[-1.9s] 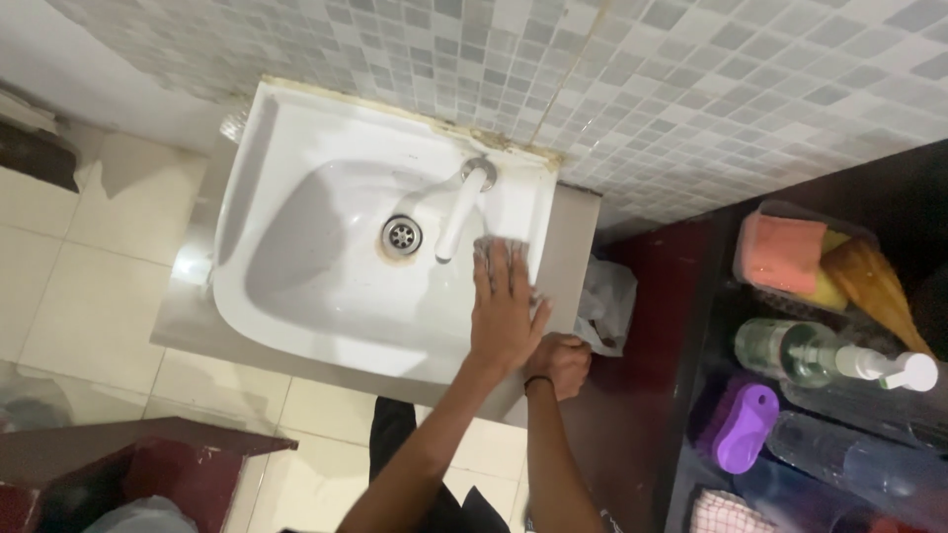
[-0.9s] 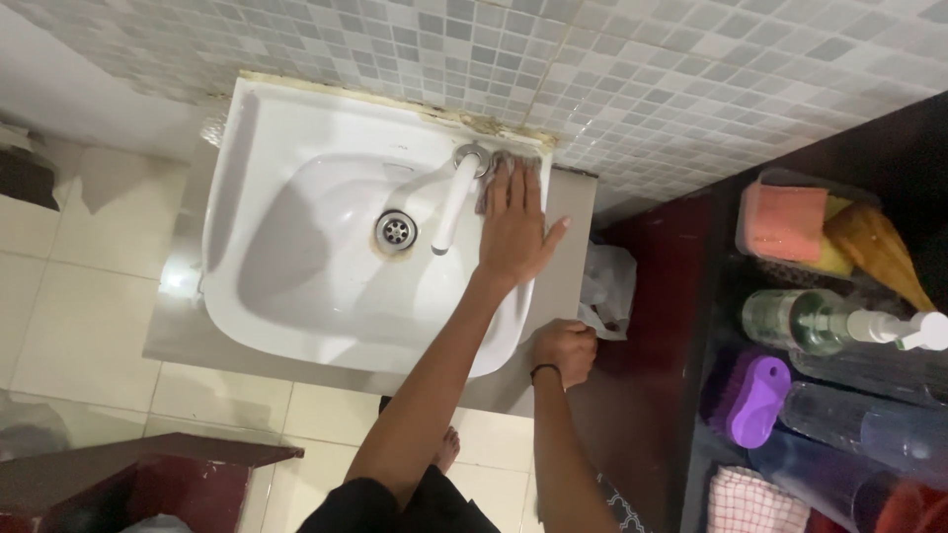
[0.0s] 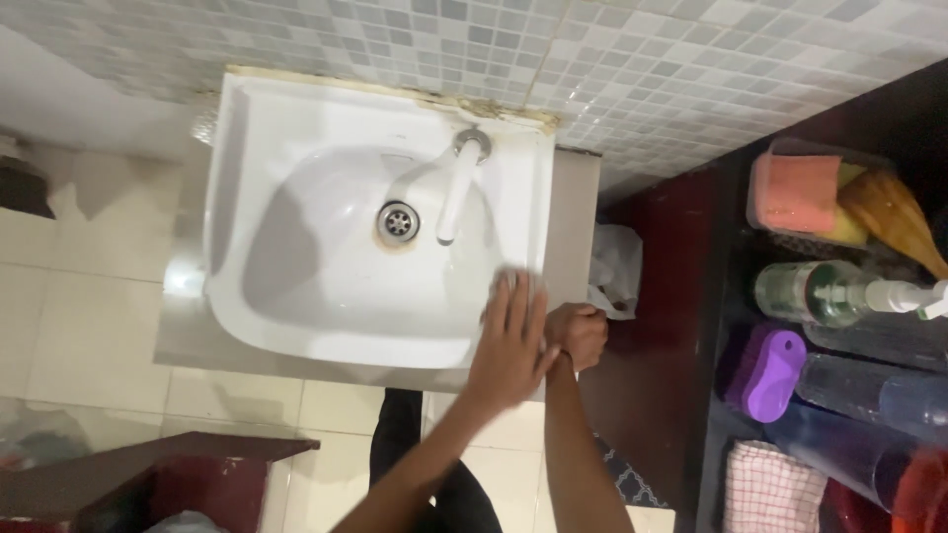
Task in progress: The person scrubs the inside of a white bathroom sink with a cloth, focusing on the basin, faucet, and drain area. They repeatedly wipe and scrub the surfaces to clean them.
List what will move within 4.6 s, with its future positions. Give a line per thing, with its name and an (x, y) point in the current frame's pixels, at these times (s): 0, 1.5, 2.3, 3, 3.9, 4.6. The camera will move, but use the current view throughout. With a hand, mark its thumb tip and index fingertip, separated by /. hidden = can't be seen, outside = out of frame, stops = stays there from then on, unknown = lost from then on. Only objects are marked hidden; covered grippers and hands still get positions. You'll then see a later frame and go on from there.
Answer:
small gray checkered cloth: (515, 289) (451, 371) (474, 334) (394, 330) (356, 337) (441, 330)
left hand: (558, 347)/(537, 288) (452, 385)/(453, 338) (324, 322)/(341, 313) (267, 322)/(270, 284) (259, 337)/(260, 289) (262, 339)/(260, 288)
right hand: (591, 307)/(583, 314) (447, 407)/(456, 374) (437, 342)/(473, 322) (374, 356)/(379, 320) (313, 369)/(355, 337) (403, 348)/(435, 319)

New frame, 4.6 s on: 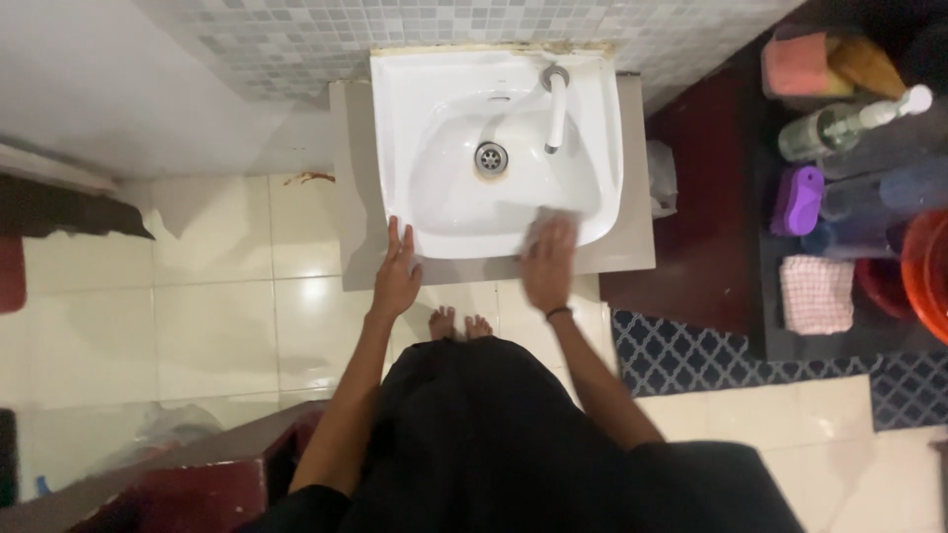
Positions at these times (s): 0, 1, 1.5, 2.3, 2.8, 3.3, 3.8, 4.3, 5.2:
small gray checkered cloth: (551, 228) (534, 236) (417, 215) (397, 103) (491, 64) (405, 87) (414, 81) (371, 141) (377, 182)
left hand: (415, 269)/(409, 226) (410, 275)/(408, 234) (358, 250)/(366, 240) (379, 206)/(364, 178) (393, 183)/(370, 155) (390, 196)/(379, 165) (324, 214)/(327, 199) (314, 229)/(319, 220) (327, 221)/(336, 213)
right hand: (524, 251)/(544, 222) (507, 260)/(535, 229) (391, 251)/(413, 215) (384, 134)/(394, 97) (464, 87)/(494, 55) (390, 111)/(399, 84) (384, 93)/(406, 77) (365, 155)/(367, 131) (377, 210)/(376, 172)

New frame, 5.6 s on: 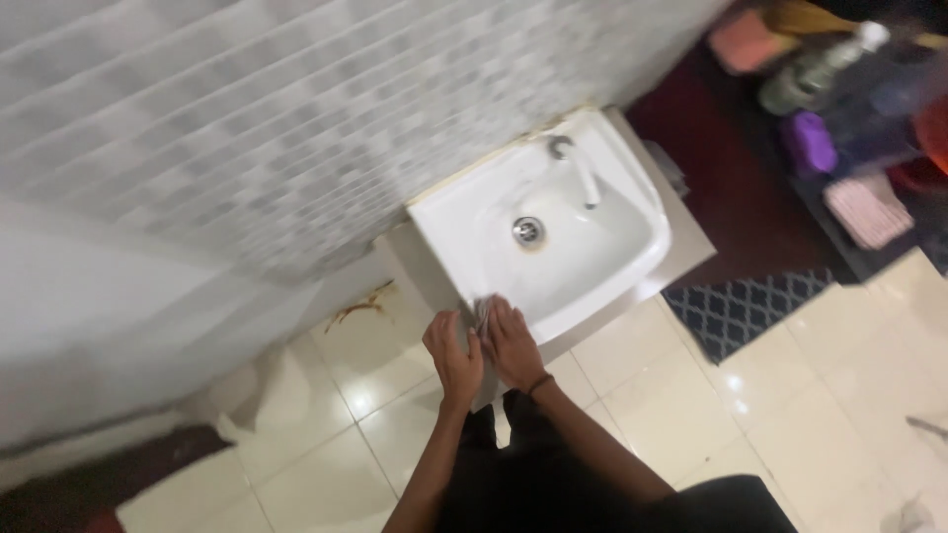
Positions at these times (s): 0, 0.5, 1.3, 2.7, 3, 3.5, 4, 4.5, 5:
small gray checkered cloth: (489, 312) (586, 272) (649, 210) (622, 141) (597, 118) (586, 112) (603, 113) (588, 106) (598, 120)
left hand: (471, 332)/(460, 312) (537, 324)/(532, 301) (546, 276)/(529, 281) (547, 266)/(540, 274) stops
right hand: (483, 338)/(492, 303) (578, 283)/(589, 259) (643, 231)/(654, 196) (623, 165)/(615, 136) (590, 145)/(591, 110) (579, 126)/(560, 115) (599, 128)/(591, 100) (579, 141)/(577, 100) (587, 157)/(587, 113)

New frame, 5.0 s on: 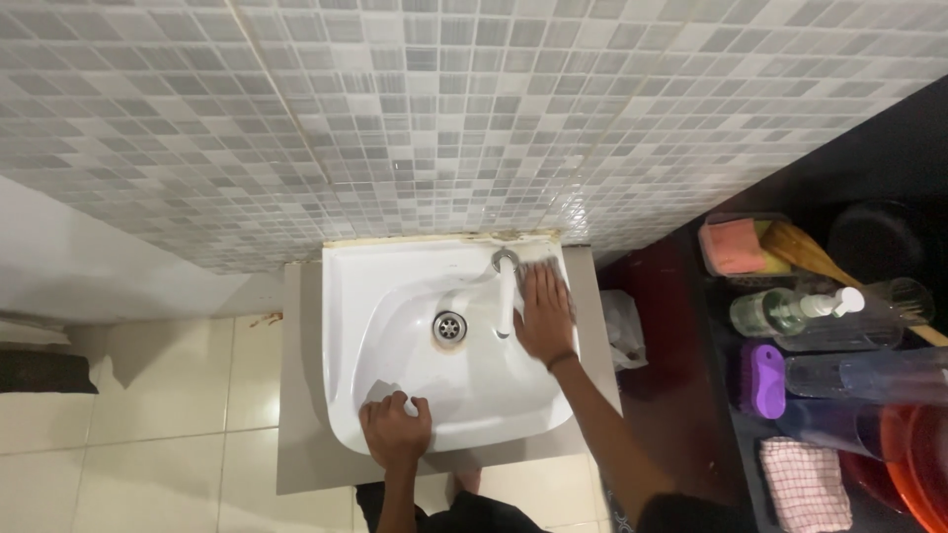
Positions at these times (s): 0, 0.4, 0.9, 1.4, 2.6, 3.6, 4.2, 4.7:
small gray checkered cloth: (541, 280) (541, 302) (539, 293) (555, 294) (555, 255) (562, 321) (551, 262) (571, 371)
right hand: (516, 309)/(533, 268) (511, 339)/(526, 296) (510, 324)/(521, 283) (537, 323)/(550, 287) (548, 245)/(571, 226) (557, 310)/(561, 309) (546, 255)/(557, 257) (569, 363)/(579, 365)

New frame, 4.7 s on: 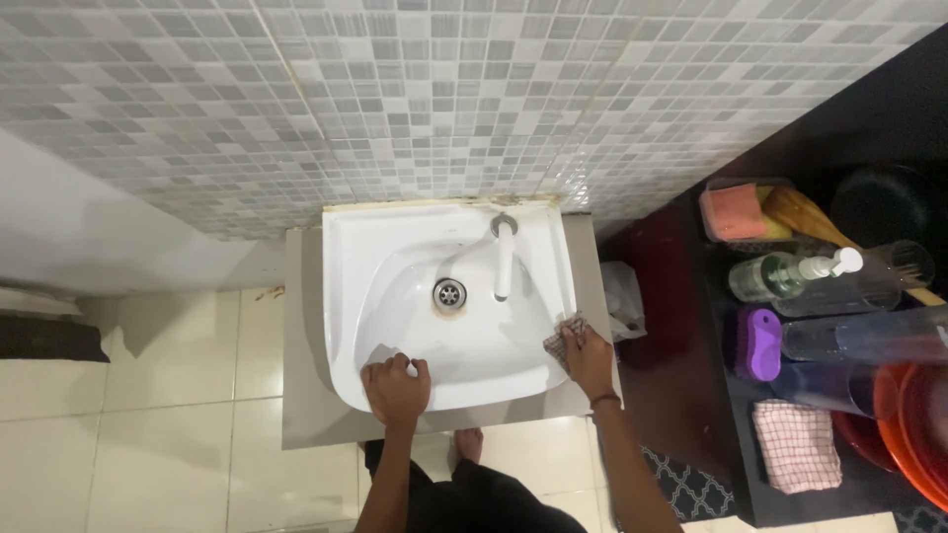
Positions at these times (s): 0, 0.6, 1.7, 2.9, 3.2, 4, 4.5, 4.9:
small gray checkered cloth: (566, 336) (544, 230) (554, 281) (558, 294) (545, 230) (566, 342) (546, 229) (561, 299)
right hand: (564, 328)/(573, 331) (541, 216)/(556, 215) (549, 261)/(561, 262) (554, 277)/(565, 279) (540, 215)/(553, 215) (564, 328)/(568, 323) (543, 215)/(557, 209) (558, 286)/(563, 283)

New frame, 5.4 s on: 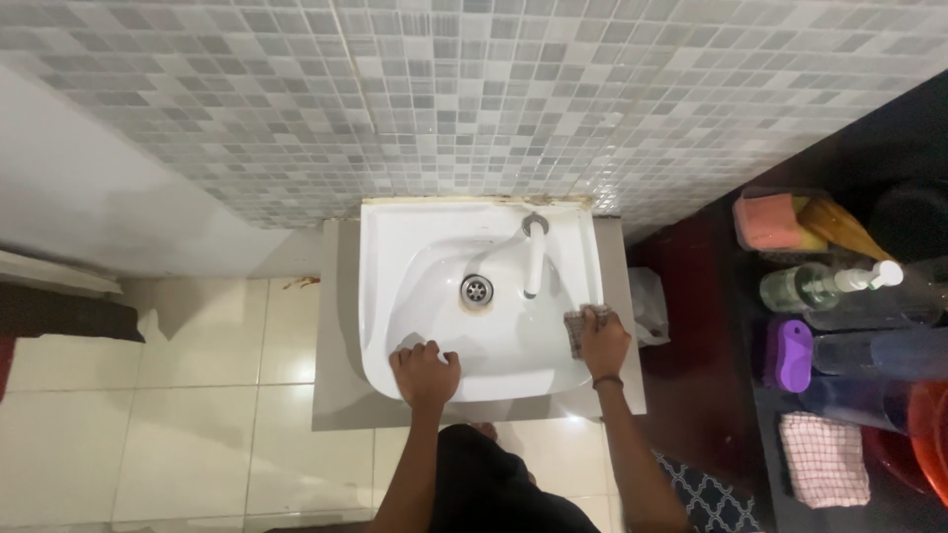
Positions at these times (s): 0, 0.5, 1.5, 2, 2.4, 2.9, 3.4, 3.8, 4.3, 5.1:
small gray checkered cloth: (587, 326) (575, 228) (583, 224) (600, 328) (593, 315) (585, 221) (569, 277) (567, 246) (581, 305) (568, 231)
right hand: (587, 311)/(595, 317) (572, 214)/(583, 220) (569, 215)/(565, 223) (587, 323)/(584, 326) (573, 310)/(595, 304) (582, 220)/(596, 199) (566, 297)/(554, 265) (566, 264)/(560, 232) (579, 317)/(572, 285) (544, 253)/(561, 217)

